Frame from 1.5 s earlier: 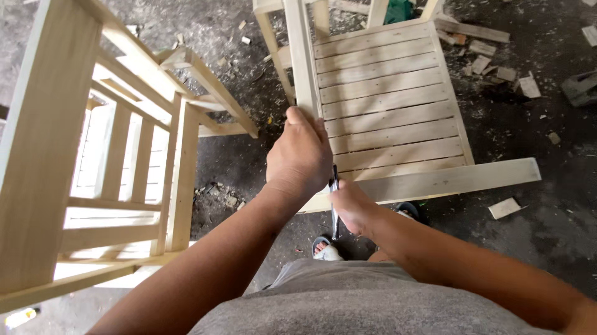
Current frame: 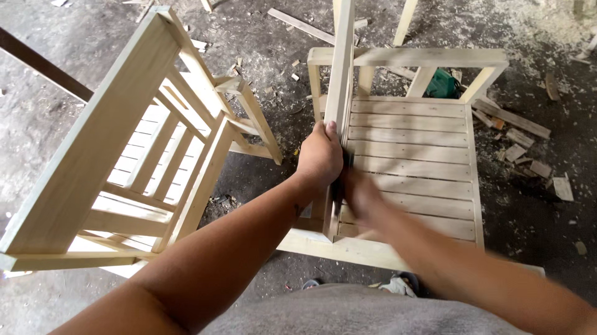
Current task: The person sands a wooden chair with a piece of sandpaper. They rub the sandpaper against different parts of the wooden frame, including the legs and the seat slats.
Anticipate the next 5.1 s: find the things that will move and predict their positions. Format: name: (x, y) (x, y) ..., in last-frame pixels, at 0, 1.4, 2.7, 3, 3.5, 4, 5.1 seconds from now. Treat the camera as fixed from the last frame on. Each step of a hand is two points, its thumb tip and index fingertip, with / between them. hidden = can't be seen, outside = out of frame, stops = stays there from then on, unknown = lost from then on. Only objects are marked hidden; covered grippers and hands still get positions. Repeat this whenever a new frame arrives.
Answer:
dark folded sandpaper sheet: (341, 177) (340, 200) (443, 285) (545, 298) (552, 293) (555, 294) (480, 298)
left hand: (330, 124)/(330, 134) (333, 123)/(333, 136) (333, 199)/(322, 178) (333, 198)/(318, 181) (332, 199)/(317, 179) (333, 198)/(314, 174) (334, 198)/(312, 169)
right hand: (336, 183)/(333, 178) (339, 183)/(327, 201) (416, 274)/(412, 264) (500, 293)/(502, 259) (503, 288)/(519, 254) (514, 279)/(520, 255) (441, 277)/(463, 257)

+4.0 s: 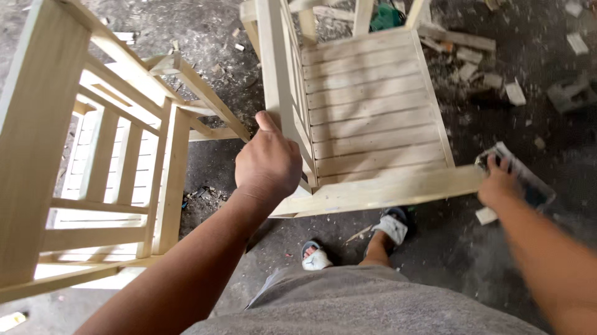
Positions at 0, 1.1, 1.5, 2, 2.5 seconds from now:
dark folded sandpaper sheet: (516, 179) (453, 202) (486, 183) stops
right hand: (480, 177)/(481, 154) (416, 195)/(432, 171) (449, 178)/(461, 154) (452, 178)/(466, 153) (448, 168)/(450, 159)

